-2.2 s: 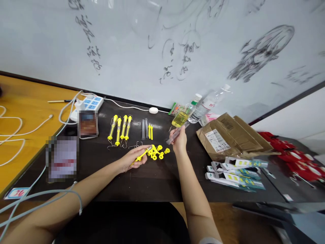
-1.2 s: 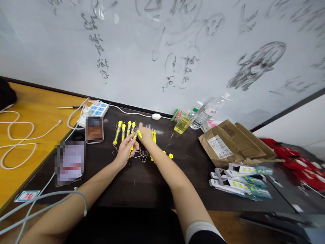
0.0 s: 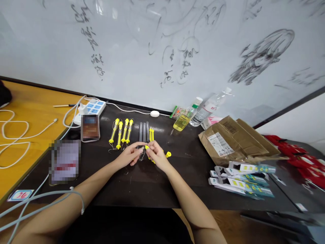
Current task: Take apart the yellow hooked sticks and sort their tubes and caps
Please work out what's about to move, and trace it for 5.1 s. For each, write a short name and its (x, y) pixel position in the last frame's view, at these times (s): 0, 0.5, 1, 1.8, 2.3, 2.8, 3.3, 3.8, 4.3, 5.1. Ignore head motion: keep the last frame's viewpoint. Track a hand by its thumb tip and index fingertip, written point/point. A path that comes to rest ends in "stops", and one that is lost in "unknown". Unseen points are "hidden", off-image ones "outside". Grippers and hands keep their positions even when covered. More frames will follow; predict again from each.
thin yellow inner rod: (138, 151) (137, 153) (137, 154) (138, 156) (137, 154) (136, 154) (129, 148) (130, 161) (133, 161) (137, 150)
short yellow end plug: (147, 147) (147, 150) (149, 153) (148, 153) (146, 152) (147, 155) (162, 140) (156, 152) hidden hidden
small metal hook: hidden hidden hidden hidden hidden hidden (125, 170) (128, 175) (128, 178) hidden
left hand: (143, 149)/(147, 145) (143, 152)/(144, 152) (143, 154)/(144, 155) (144, 156)/(147, 154) (143, 154)/(145, 153) (143, 154)/(146, 154) (137, 143)/(136, 142) (139, 144)/(139, 146) (139, 144)/(143, 147) (131, 140)/(132, 139)
right hand: (147, 149)/(149, 149) (147, 149)/(149, 151) (148, 155)/(147, 155) (149, 152)/(148, 153) (148, 153)/(148, 156) (148, 153)/(148, 158) (163, 140)/(163, 145) (156, 153)/(160, 156) (152, 148)/(155, 150) (140, 157)/(141, 160)

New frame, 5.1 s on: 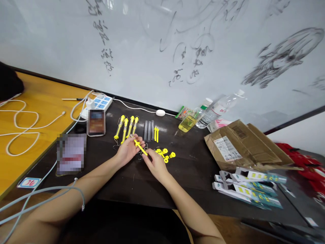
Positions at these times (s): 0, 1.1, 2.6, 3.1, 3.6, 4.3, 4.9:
thin yellow inner rod: (141, 148) (143, 148) (145, 153) (145, 151) (145, 153) (149, 151) (131, 146)
small metal hook: hidden (148, 153) (149, 153) (148, 154) hidden hidden (143, 148)
left hand: (136, 137)/(137, 136) (145, 149)/(146, 149) (150, 150)/(148, 154) (148, 150)/(147, 153) (149, 152)/(148, 157) (151, 152)/(155, 153) (137, 137)/(141, 138)
right hand: (144, 155)/(145, 158) (150, 152)/(152, 155) (151, 154)/(151, 153) (150, 153)/(149, 155) (149, 152)/(150, 155) (153, 153)/(154, 158) (143, 147)/(148, 151)

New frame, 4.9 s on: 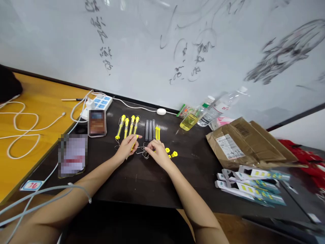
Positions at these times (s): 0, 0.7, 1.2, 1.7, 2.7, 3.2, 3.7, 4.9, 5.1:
thin yellow inner rod: (133, 147) (134, 150) (141, 155) (143, 157) (151, 147) (150, 157) (166, 136) stops
left hand: (139, 138)/(142, 138) (141, 141)/(144, 142) (142, 142)/(150, 141) (143, 145)/(150, 140) (145, 150)/(142, 149) (148, 153)/(145, 152) (145, 149)/(146, 151) (143, 149)/(143, 151) (138, 137)/(136, 134)
right hand: (145, 148)/(150, 151) (151, 144)/(151, 145) (138, 161)/(140, 151) (142, 159)/(143, 156) (167, 155)/(164, 154) (155, 157)/(153, 153) (166, 139)/(166, 140) (169, 138)/(168, 140) (170, 138)/(169, 140)

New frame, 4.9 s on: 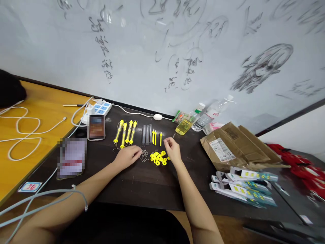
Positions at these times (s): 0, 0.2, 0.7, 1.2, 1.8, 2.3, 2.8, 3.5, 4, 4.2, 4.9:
yellow hooked stick with tube and caps: (133, 132) (133, 132) (137, 129) (148, 144) (144, 158) (141, 158) stops
left hand: (140, 152)/(140, 154) (135, 140)/(134, 138) (137, 137)/(132, 135) (139, 151)/(134, 152) (152, 158)/(150, 158) (148, 160)/(147, 160) (148, 161)/(148, 160) (148, 161)/(147, 160) (148, 161)/(148, 159) stops
right hand: (165, 141)/(164, 144) (166, 141)/(165, 144) (157, 138)/(157, 136) (166, 132)/(161, 132) (152, 148)/(157, 154) (149, 152)/(155, 159) (150, 153)/(150, 154) (150, 154)/(149, 151) (150, 153)/(148, 153) (150, 154)/(148, 151) (150, 152)/(147, 153)

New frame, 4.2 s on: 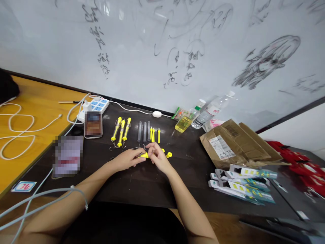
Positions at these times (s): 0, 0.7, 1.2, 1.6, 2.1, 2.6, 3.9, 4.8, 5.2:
yellow hooked stick with tube and caps: (137, 158) (136, 158) (135, 155) (135, 156) (135, 157) (135, 153) (130, 163) (131, 165) (131, 166)
left hand: (145, 159)/(146, 158) (145, 159)/(147, 156) (144, 155)/(143, 154) (144, 156)/(143, 155) (142, 152)/(143, 151) (143, 152)/(145, 147) (141, 144)/(144, 150) (141, 144)/(140, 150) (141, 145)/(141, 150)
right hand: (147, 152)/(146, 149) (148, 150)/(145, 151) (169, 152)/(172, 152) (167, 161)/(172, 159) (145, 156)/(144, 148) (144, 152)/(150, 148) (143, 153)/(142, 156) (147, 152)/(147, 159) (147, 153)/(147, 160)

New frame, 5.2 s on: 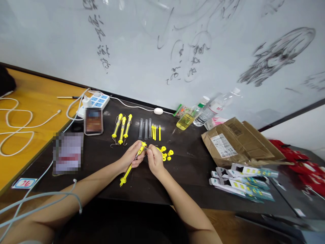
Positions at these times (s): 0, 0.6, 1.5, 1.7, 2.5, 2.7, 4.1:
yellow hooked stick with tube and caps: (133, 163) (132, 162) (132, 165) (133, 166) (132, 166) (132, 166) (129, 155)
left hand: (143, 142)/(143, 148) (145, 144)/(144, 147) (143, 141)/(143, 153) (143, 141)/(145, 150) (145, 143)/(146, 157) (145, 143)/(145, 155) (139, 139)/(141, 142)
right hand: (149, 150)/(149, 157) (145, 150)/(145, 155) (152, 150)/(148, 156) (153, 148)/(150, 156) (152, 148)/(151, 158) (150, 150)/(151, 159) (149, 146)/(147, 146)

